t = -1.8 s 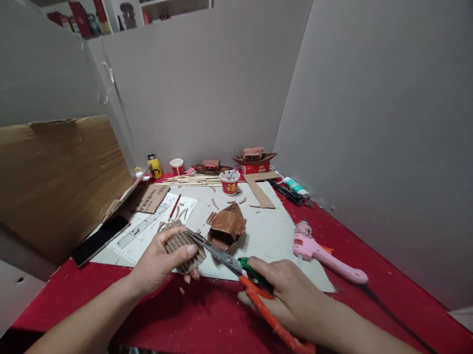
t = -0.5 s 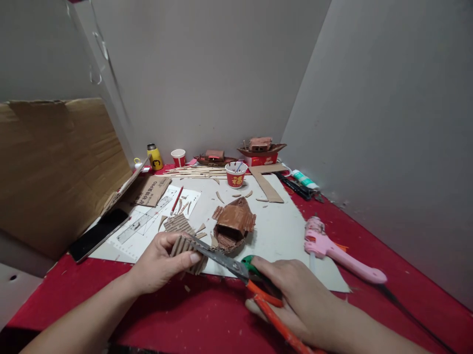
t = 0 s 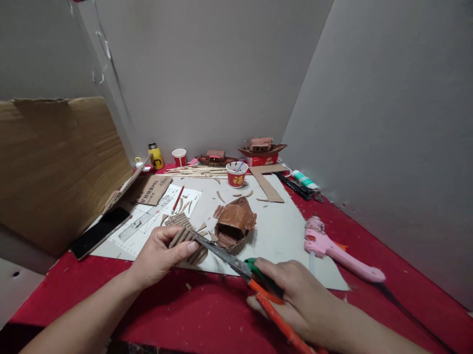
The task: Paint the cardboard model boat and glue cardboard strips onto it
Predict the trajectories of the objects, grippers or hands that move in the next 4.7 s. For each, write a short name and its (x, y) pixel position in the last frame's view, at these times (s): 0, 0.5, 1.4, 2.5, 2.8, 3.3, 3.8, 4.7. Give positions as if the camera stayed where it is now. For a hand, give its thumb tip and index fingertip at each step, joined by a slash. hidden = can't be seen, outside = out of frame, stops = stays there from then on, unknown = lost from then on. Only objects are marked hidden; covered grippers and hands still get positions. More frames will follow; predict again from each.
scissors with green and orange handles: (247, 273) (246, 275) (245, 275) (246, 270) (246, 273) (245, 273) (245, 275) (224, 296)
small rounded corrugated cardboard piece: (189, 248) (192, 253) (197, 254) (188, 247) (191, 250) (187, 252) (192, 257) (173, 216)
left hand: (198, 245)/(194, 252) (205, 254)/(201, 262) (201, 245)/(202, 255) (196, 241)/(192, 244) (202, 249)/(200, 251) (201, 253)/(201, 255) (206, 257)/(206, 265) (171, 209)/(168, 205)
right hand: (246, 293)/(265, 293) (244, 297)/(262, 294) (243, 298)/(259, 299) (246, 296)/(265, 294) (245, 299)/(266, 296) (248, 296)/(264, 293) (244, 298)/(263, 295) (244, 308)/(243, 292)

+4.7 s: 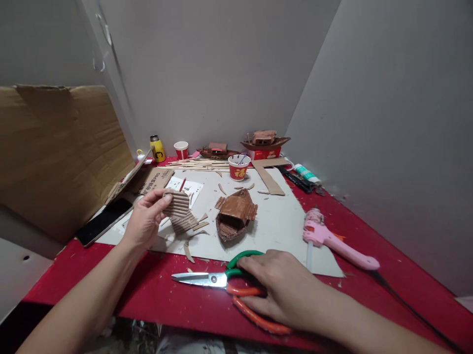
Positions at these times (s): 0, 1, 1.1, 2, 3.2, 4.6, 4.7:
small rounded corrugated cardboard piece: (176, 205) (237, 216) (238, 217) (235, 217) (237, 215) (230, 216) (230, 216)
left hand: (174, 197)/(170, 194) (228, 211)/(224, 208) (228, 212)/(227, 211) (223, 215)/(229, 214) (220, 218)/(231, 210) (218, 212)/(219, 217) (218, 212)/(220, 217)
right hand: (243, 290)/(242, 277) (277, 220)/(276, 232) (276, 220)/(274, 231) (262, 224)/(262, 233) (258, 221)/(254, 218) (238, 215)/(232, 215) (238, 215)/(232, 214)

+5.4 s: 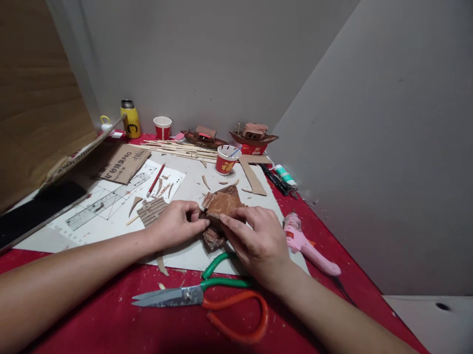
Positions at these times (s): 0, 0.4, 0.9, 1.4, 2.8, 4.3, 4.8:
small rounded corrugated cardboard piece: (215, 221) (216, 221) (216, 221) (215, 220) (217, 216) (229, 213) (224, 212)
left hand: (206, 223)/(191, 226) (205, 223)/(189, 227) (206, 220)/(193, 229) (193, 222)/(189, 228) (165, 264)/(160, 268) (228, 215)/(228, 187) (228, 216)/(227, 188)
right hand: (226, 224)/(220, 218) (227, 223)/(220, 218) (227, 223)/(221, 218) (227, 223)/(221, 218) (230, 222)/(223, 215) (247, 214)/(242, 214) (237, 215)/(232, 219)

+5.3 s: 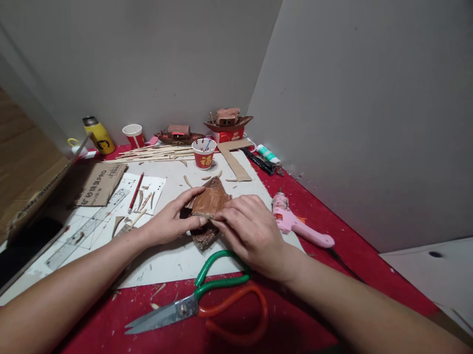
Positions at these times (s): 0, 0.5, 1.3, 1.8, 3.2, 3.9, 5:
scissors with green and orange handles: (197, 304) (197, 304) (197, 304) (197, 304) (197, 304) (195, 292) (215, 231)
small rounded corrugated cardboard piece: (203, 216) (204, 217) (207, 216) (207, 217) (182, 201) (150, 204) (115, 254)
left hand: (205, 221)/(206, 190) (206, 221)/(208, 191) (198, 213)/(199, 208) (199, 220)/(206, 219) (187, 189)/(184, 194) (170, 190)/(164, 194) (139, 245)/(151, 225)
right hand: (218, 218)/(217, 223) (213, 220)/(215, 220) (215, 218)/(216, 218) (216, 219)/(214, 218) (215, 264)/(215, 263) (219, 281)/(213, 284) (214, 279)/(206, 260)

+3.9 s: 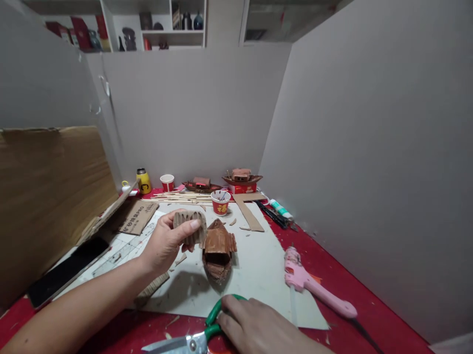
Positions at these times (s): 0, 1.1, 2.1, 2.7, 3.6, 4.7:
scissors with green and orange handles: (205, 340) (228, 270) (230, 275) (235, 278) stops
small rounded corrugated cardboard piece: (189, 228) (175, 247) (183, 254) stops
left hand: (202, 221)/(196, 225) (190, 241)/(190, 239) (201, 249)/(196, 252) (199, 251)/(195, 254) (205, 260)/(200, 272) (201, 261)/(198, 268)
right hand: (231, 327)/(225, 326) (225, 302)/(219, 290) (224, 300)/(224, 301) (230, 298)/(243, 304) (234, 297)/(244, 288) (229, 297)/(254, 295)

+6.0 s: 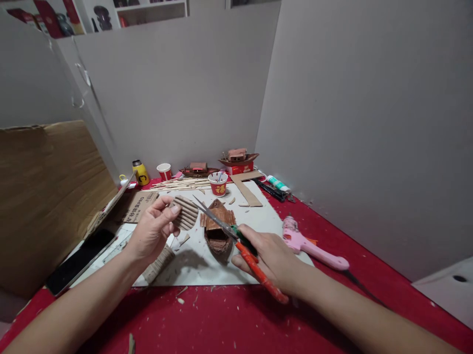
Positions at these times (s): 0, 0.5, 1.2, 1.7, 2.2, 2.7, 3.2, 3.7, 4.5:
small rounded corrugated cardboard piece: (184, 213) (192, 219) (189, 221) (189, 221) (192, 225) (191, 227) (187, 222) (182, 218) (188, 226)
left hand: (183, 208)/(179, 205) (192, 216)/(185, 209) (191, 218)/(190, 211) (190, 220)/(190, 211) (191, 222)/(192, 222) (192, 223)/(194, 225) (190, 216)/(191, 219) (182, 209)/(185, 209) (193, 224)/(193, 221)
right hand: (232, 254)/(243, 250) (228, 258)/(243, 256) (230, 258)/(244, 252) (229, 259)/(253, 255) (231, 256)/(245, 247) (231, 260)/(253, 255) (233, 256)/(252, 254) (229, 258)/(241, 251) (228, 259)/(247, 257)

